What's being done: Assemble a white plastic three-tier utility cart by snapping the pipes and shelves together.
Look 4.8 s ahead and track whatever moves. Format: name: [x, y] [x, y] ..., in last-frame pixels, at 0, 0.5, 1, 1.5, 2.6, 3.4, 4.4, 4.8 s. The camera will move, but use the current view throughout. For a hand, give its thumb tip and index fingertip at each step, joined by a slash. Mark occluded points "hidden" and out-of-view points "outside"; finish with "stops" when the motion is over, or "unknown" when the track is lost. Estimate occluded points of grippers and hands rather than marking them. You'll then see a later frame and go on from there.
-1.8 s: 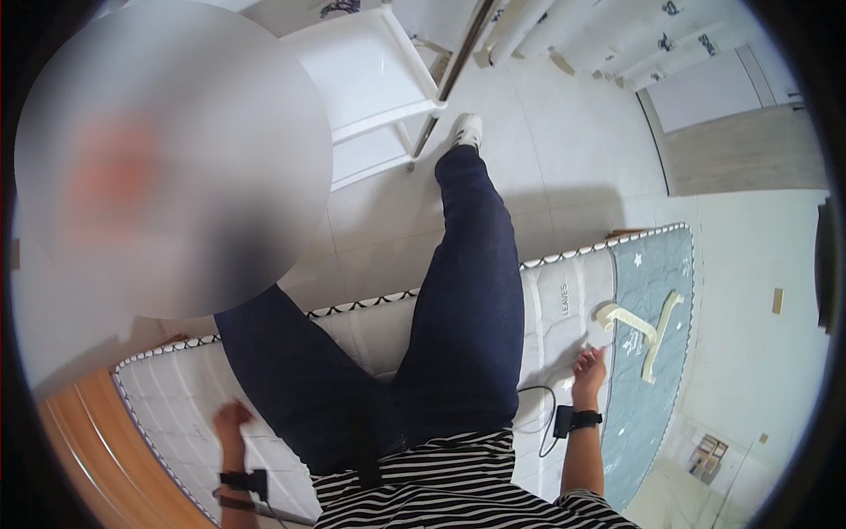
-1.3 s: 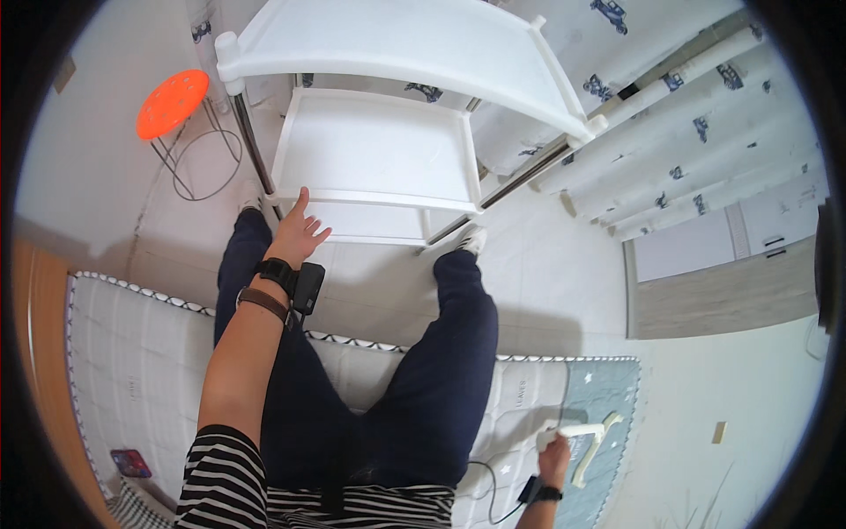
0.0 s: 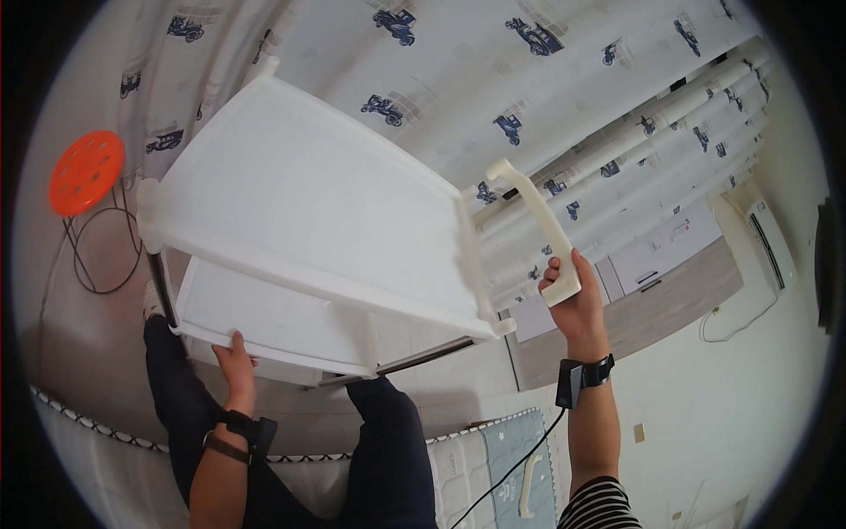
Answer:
white three-tier utility cart: [304, 251] [300, 255] [296, 257] [294, 261] [284, 251] [277, 234] [336, 263] [354, 259]
cream plastic cart handle: [542, 222] [524, 242] [521, 243] [519, 243] [529, 244] stops
cream plastic cart handle: [527, 485] [527, 485] [527, 485] [527, 485] [527, 485] [522, 483] [475, 364] [465, 419]
left hand: [236, 333]/[231, 335] [236, 333]/[230, 334] [234, 332]/[229, 333] [234, 332]/[227, 331] [230, 326]/[225, 331] [234, 329]/[240, 329] [341, 454]/[339, 442] [337, 507]/[325, 485]
right hand: [578, 253]/[563, 252] [553, 268]/[538, 268] [539, 287]/[532, 270] [530, 289]/[537, 264] [487, 421]/[480, 423] [498, 521]/[524, 512] [402, 488]/[402, 465] outside/[326, 500]

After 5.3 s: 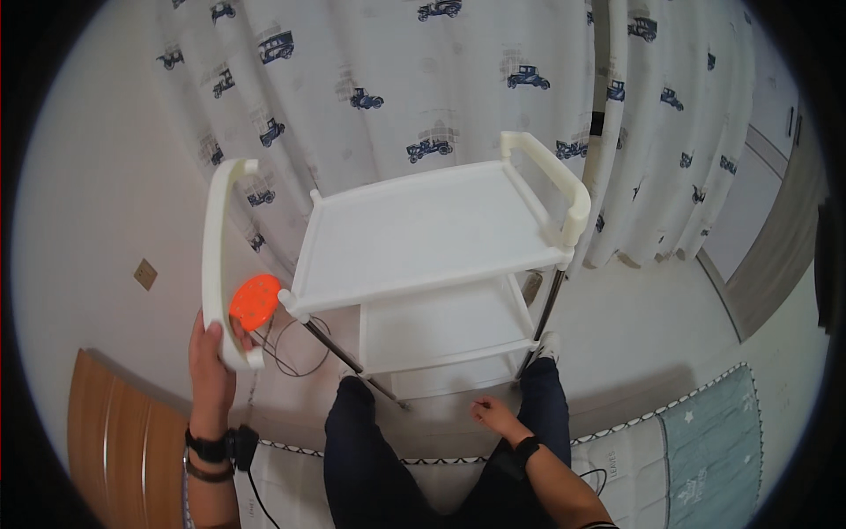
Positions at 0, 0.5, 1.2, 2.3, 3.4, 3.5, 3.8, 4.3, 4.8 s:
cream plastic cart handle: [214, 251] [266, 187] [185, 283] [411, 415] [277, 212] [278, 212] [246, 165] [280, 217] [280, 217]
left hand: [215, 321]/[228, 306] [241, 222]/[254, 225] [227, 281]/[233, 257] [342, 429]/[373, 434] [258, 265]/[254, 235] [260, 264]/[256, 236] [263, 246]/[243, 211] [269, 263]/[253, 234] [277, 266]/[258, 239]

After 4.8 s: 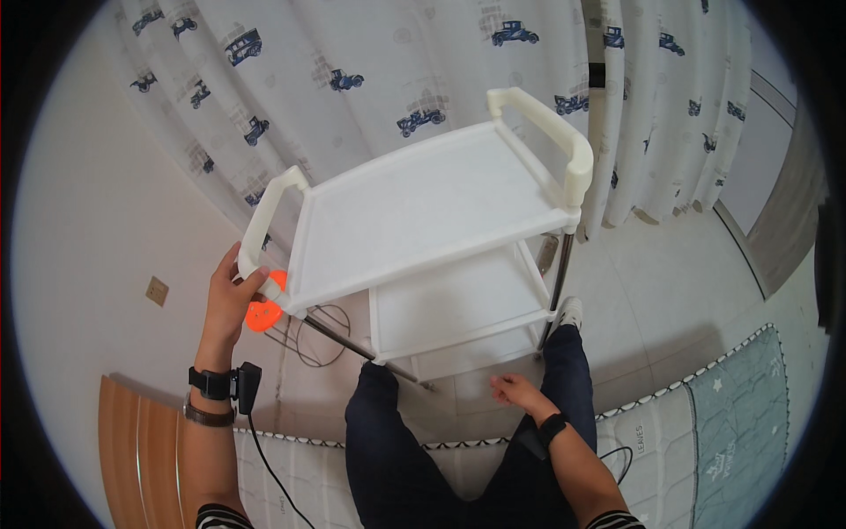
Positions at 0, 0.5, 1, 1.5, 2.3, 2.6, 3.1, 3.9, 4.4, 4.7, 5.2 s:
white three-tier utility cart: [436, 254] [436, 254] [436, 254] [441, 258] [422, 277] [431, 283] [452, 284] [450, 280] [449, 282] [451, 284] [447, 269]
cream plastic cart handle: [262, 218] [263, 222] [265, 224] [233, 274] stops
left hand: [263, 269]/[245, 244] [269, 277]/[247, 250] [277, 284]/[250, 255] [362, 334]/[343, 324] [352, 371]/[349, 367] [363, 375]/[356, 369] [378, 372]/[374, 372] [381, 371]/[384, 373] [375, 373]/[376, 373] stops
right hand: [492, 378]/[492, 388] [492, 379]/[492, 389] [495, 379]/[496, 389] [495, 374]/[497, 386] [538, 353]/[558, 333] [526, 360]/[535, 344] [544, 345]/[557, 348] [541, 346]/[545, 347] stops

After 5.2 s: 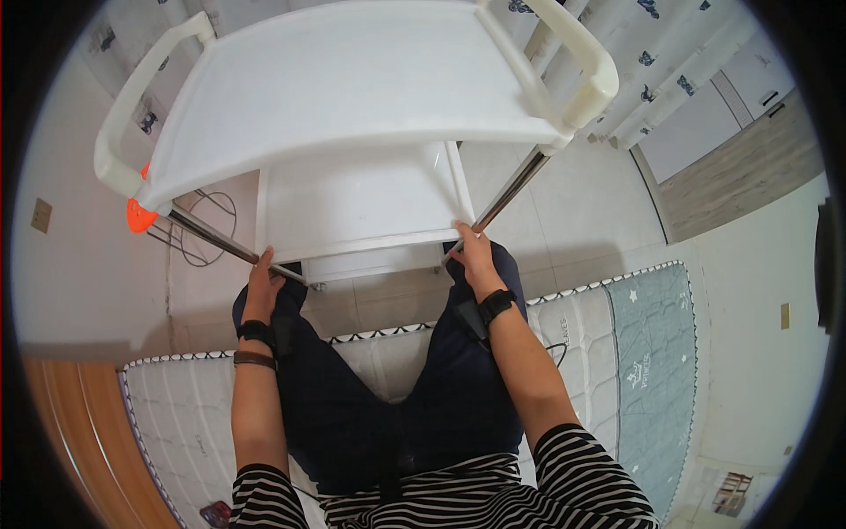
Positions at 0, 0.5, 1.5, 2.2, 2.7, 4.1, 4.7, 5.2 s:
white three-tier utility cart: [357, 132] [358, 139] [360, 146] [359, 145] [359, 155] [362, 158] [368, 133] [333, 146]
left hand: [268, 250]/[272, 256] [266, 250]/[270, 257] [275, 256]/[275, 251] [286, 270]/[275, 252] [281, 257]/[275, 249] [268, 248]/[268, 250] [270, 245]/[275, 253] [247, 248]/[241, 252]
right hand: [458, 223]/[460, 225] [460, 216]/[463, 230] [455, 223]/[457, 225] [452, 224]/[453, 226] [452, 222]/[452, 228] [451, 223]/[453, 225] [467, 218]/[468, 226] [431, 232]/[431, 224]

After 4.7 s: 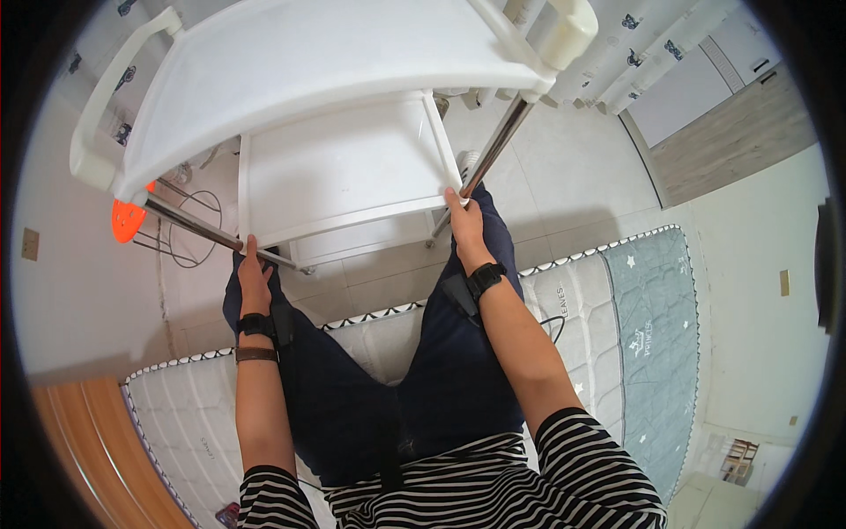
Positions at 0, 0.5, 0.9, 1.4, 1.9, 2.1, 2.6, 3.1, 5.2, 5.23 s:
white three-tier utility cart: [341, 112] [308, 129] [336, 128] [338, 125] [323, 129] [343, 124] [324, 124] [326, 124] [331, 171] [331, 171]
left hand: [252, 238]/[259, 246] [230, 244]/[224, 249] [240, 243]/[240, 236] [256, 243]/[247, 229] [243, 252]/[232, 241] [252, 252]/[250, 236] [248, 247]/[238, 236] [266, 252]/[256, 238] [363, 360]/[360, 355] [363, 359]/[360, 355]
right hand: [451, 191]/[454, 199] [414, 208]/[415, 200] [442, 204]/[446, 188] [449, 203]/[451, 190] [434, 206]/[438, 194] [443, 202]/[455, 185] [437, 207]/[437, 194] [433, 200]/[448, 182] unknown

